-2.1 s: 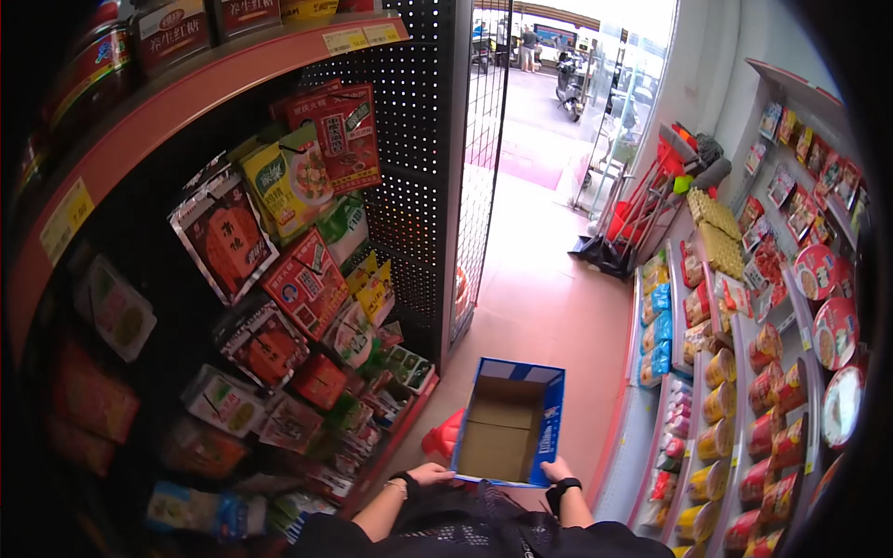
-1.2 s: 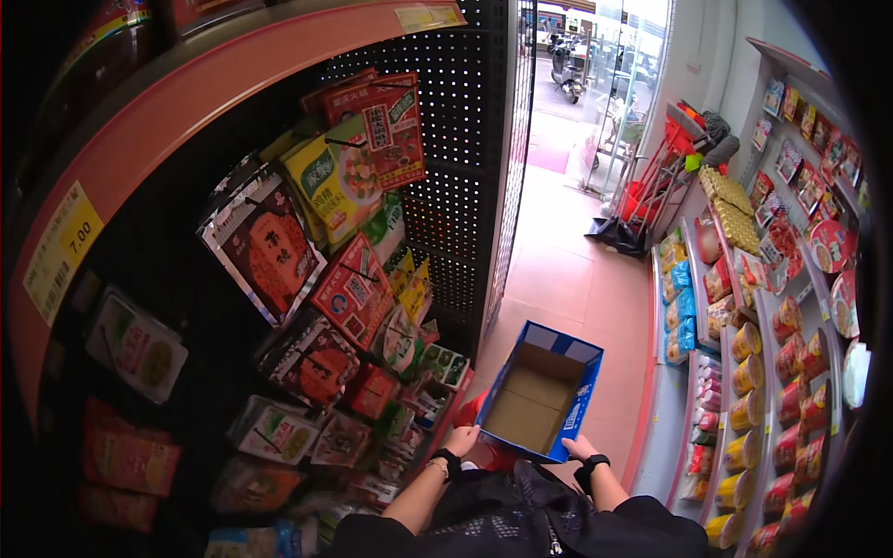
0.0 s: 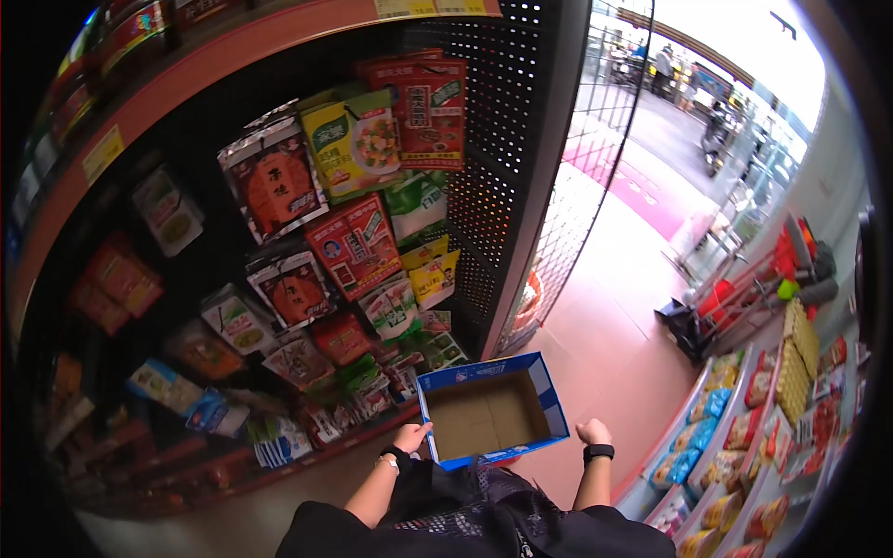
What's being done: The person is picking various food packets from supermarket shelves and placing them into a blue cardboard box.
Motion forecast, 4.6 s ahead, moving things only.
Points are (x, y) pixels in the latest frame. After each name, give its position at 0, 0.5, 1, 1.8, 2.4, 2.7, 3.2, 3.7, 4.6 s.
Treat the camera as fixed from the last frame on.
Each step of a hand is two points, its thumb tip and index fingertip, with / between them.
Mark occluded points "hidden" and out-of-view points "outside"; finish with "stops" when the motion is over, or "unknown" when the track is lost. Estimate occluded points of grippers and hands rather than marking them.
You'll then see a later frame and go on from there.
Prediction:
blue cardboard box: (491, 410) (495, 419) (496, 412) (473, 405) stops
red hot pot base packet: (424, 114) (424, 114) (424, 114) (424, 114) (427, 117) (438, 125) (454, 137) (458, 170) (515, 428)
left hand: (432, 421)/(426, 436) (435, 440)/(429, 446) (437, 434)/(432, 439) (394, 258)/(394, 241) (394, 247)/(398, 229) (399, 222)/(400, 197) (421, 220)/(425, 206) (434, 245)/(441, 236) (426, 444)/(414, 439)
right hand: (577, 421)/(579, 431) (552, 403)/(561, 402) (551, 400)/(561, 392) (462, 174)/(470, 152) (460, 143)/(451, 146) (486, 141)/(471, 145) (521, 156)/(502, 160) (529, 202)/(512, 202) (522, 433)/(517, 426)

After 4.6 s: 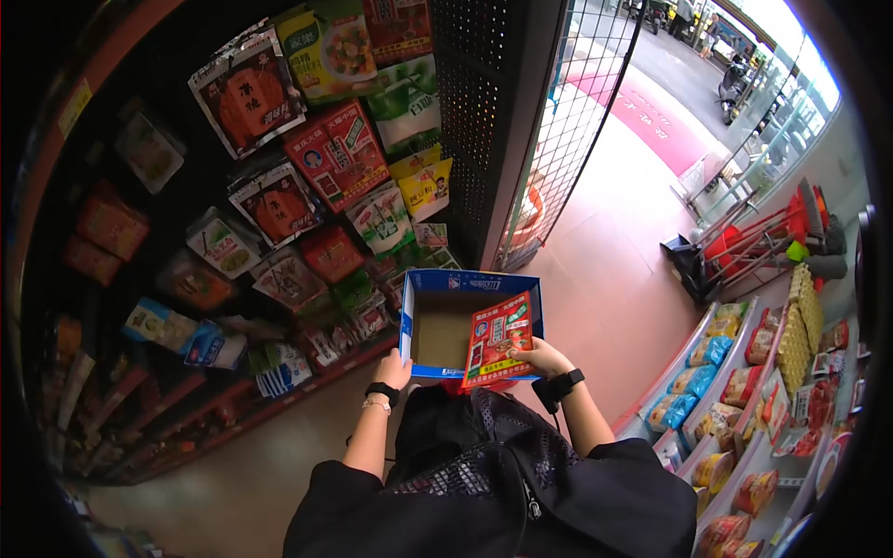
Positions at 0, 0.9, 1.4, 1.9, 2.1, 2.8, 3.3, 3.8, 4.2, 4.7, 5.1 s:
blue cardboard box: (465, 325) (484, 332) (490, 345) (489, 336) (488, 336) (491, 341) (522, 339) (505, 330) (502, 327) (504, 332) (499, 337)
red hot pot base packet: (500, 340) (511, 342) (460, 356) (459, 357) (458, 351) (471, 343) stops
left hand: (410, 358)/(399, 353) (435, 368)/(433, 366) (432, 386)/(427, 386) (433, 375)/(427, 373) (434, 375)/(427, 374) (437, 375)/(434, 375) (462, 377)/(454, 378) (444, 369)/(441, 369) (448, 369)/(442, 372) (451, 372)/(444, 375) (394, 381)/(397, 382)
right hand: (509, 349)/(505, 341) (506, 359)/(506, 350) (468, 355)/(466, 355) (462, 356)/(462, 359) (452, 355)/(454, 359) (545, 314)/(554, 289) (581, 340)/(579, 336) (565, 334)/(564, 330) (567, 331)/(567, 327) (569, 332)/(570, 330) (550, 334)/(561, 323)

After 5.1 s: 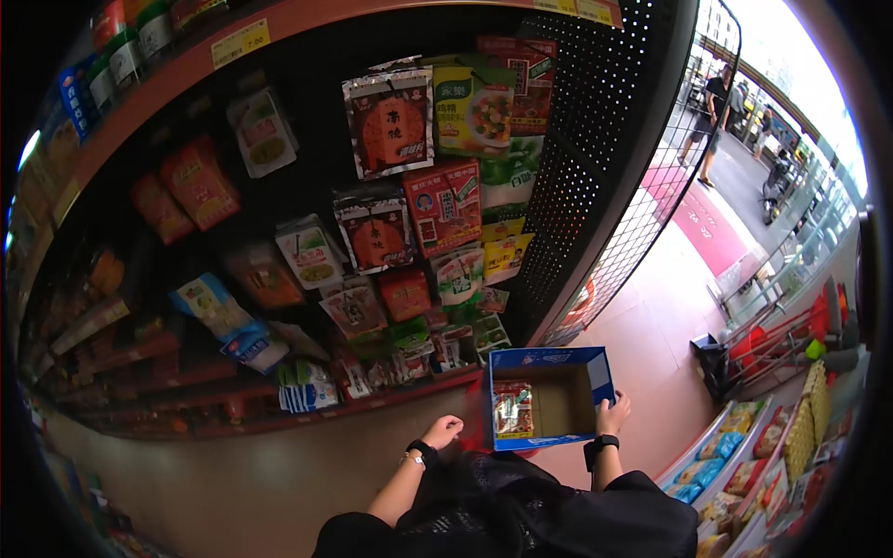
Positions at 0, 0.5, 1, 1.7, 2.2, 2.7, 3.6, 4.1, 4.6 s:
yellow-green chicken bouillon packet: (473, 110) (473, 110) (473, 110) (470, 105) (478, 115) (490, 171) (458, 424) (587, 424) (550, 405)
left hand: (461, 421)/(462, 422) (376, 417)/(378, 420) (350, 329)/(358, 326) (439, 127)/(429, 111) (438, 127)/(443, 126) (440, 198)/(443, 184) (441, 452)/(447, 443) (503, 408)/(495, 401) (509, 408)/(499, 407)
right hand: (606, 395)/(615, 386) (494, 426)/(495, 426) (499, 320)/(493, 316) (478, 129)/(480, 123) (495, 129)/(487, 130) (499, 197)/(495, 187) (462, 457)/(476, 444) (587, 438)/(593, 432) (555, 397)/(554, 399)

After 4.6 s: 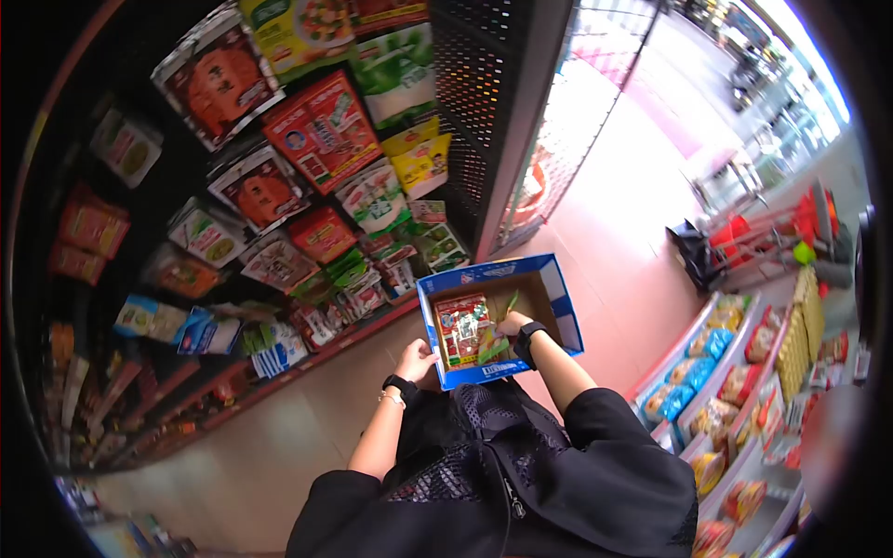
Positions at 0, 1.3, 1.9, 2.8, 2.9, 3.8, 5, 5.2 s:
blue cardboard box: (498, 319) (502, 320) (498, 323) (486, 325) (474, 330) (490, 313) stops
yellow-green chicken bouillon packet: (498, 332) (459, 322) stops
left hand: (438, 351)/(428, 350) (438, 358)/(428, 359) (436, 367)/(430, 366) (387, 372)/(389, 372) (363, 375)/(365, 375) (200, 268)/(207, 261) (258, 58)/(274, 55) (255, 63)/(273, 55)
right hand: (496, 328)/(497, 329) (431, 345)/(435, 346) (426, 361)/(432, 350) (423, 362)/(426, 359) (414, 364)/(417, 354) (345, 203)/(343, 198) (321, 33)/(326, 28) (322, 31)/(330, 22)

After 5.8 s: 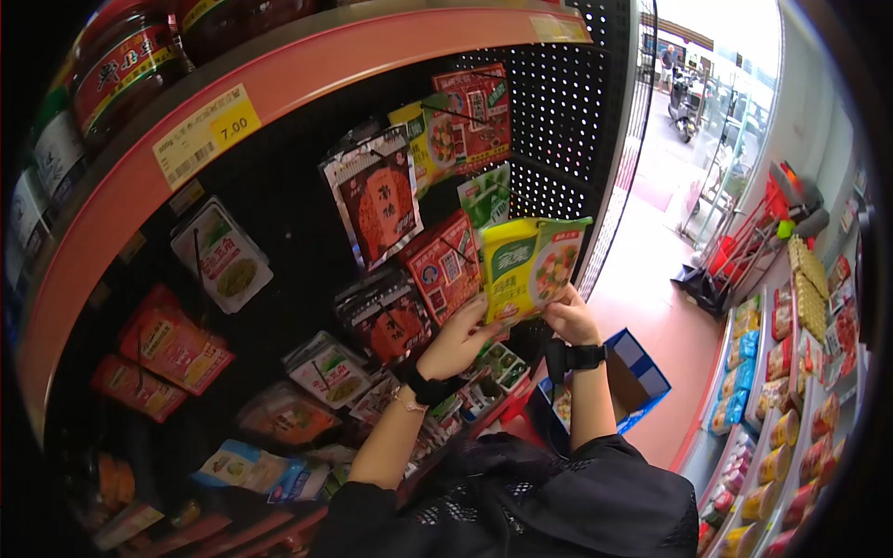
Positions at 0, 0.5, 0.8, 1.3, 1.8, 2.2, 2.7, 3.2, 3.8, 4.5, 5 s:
blue cardboard box: (617, 385) (617, 385) (617, 385) (617, 385) (613, 387) (619, 388) (621, 385) (618, 388) (618, 395) (595, 405) (606, 394)
yellow-green chicken bouillon packet: (532, 268) (505, 418) (538, 453) (597, 451) (618, 401) (596, 415) (570, 416) (565, 409) stops
left hand: (499, 320)/(502, 299) (492, 458)/(497, 448) (520, 484)/(520, 484) (574, 468)/(571, 466) (587, 429)/(581, 428) (594, 434)/(586, 430) (598, 436)/(590, 433) (592, 434)/(585, 436) (582, 449)/(578, 444) (508, 492)/(506, 488) (439, 477)/(440, 474)
right hand: (552, 299)/(543, 270) (542, 451)/(535, 426) (560, 481)/(556, 467) (613, 465)/(610, 454) (632, 390)/(627, 389) (606, 400)/(604, 403) (585, 406)/(587, 410) (578, 417)/(574, 418) (572, 432)/(577, 427) (560, 433)/(564, 429) (536, 387)/(536, 385)

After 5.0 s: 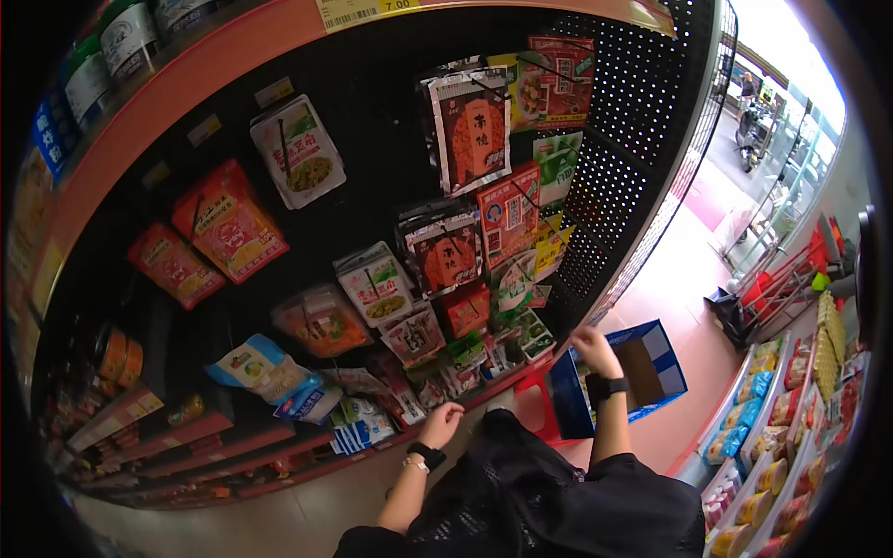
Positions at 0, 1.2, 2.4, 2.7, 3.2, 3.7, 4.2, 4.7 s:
blue cardboard box: (621, 377) (621, 377) (621, 377) (621, 377) (621, 377) (621, 377) (637, 370) (637, 366)
silver-edged maroon and orange seasoning packet: (470, 131) (484, 135) (482, 260) (477, 334) (598, 335) (666, 366) (637, 373) (594, 377)
left hand: (459, 410)/(461, 408) (472, 192)/(457, 171) (456, 314)/(434, 287) (447, 389)/(423, 358) (555, 384)/(549, 369) (607, 391)/(606, 377) (601, 396)/(597, 371) (610, 402)/(600, 383)
right hand: (575, 336)/(574, 335) (542, 156)/(526, 150) (525, 289)/(523, 278) (507, 363)/(509, 354) (623, 372)/(618, 351) (677, 380)/(673, 374) (643, 370)/(642, 375) (602, 384)/(596, 386)

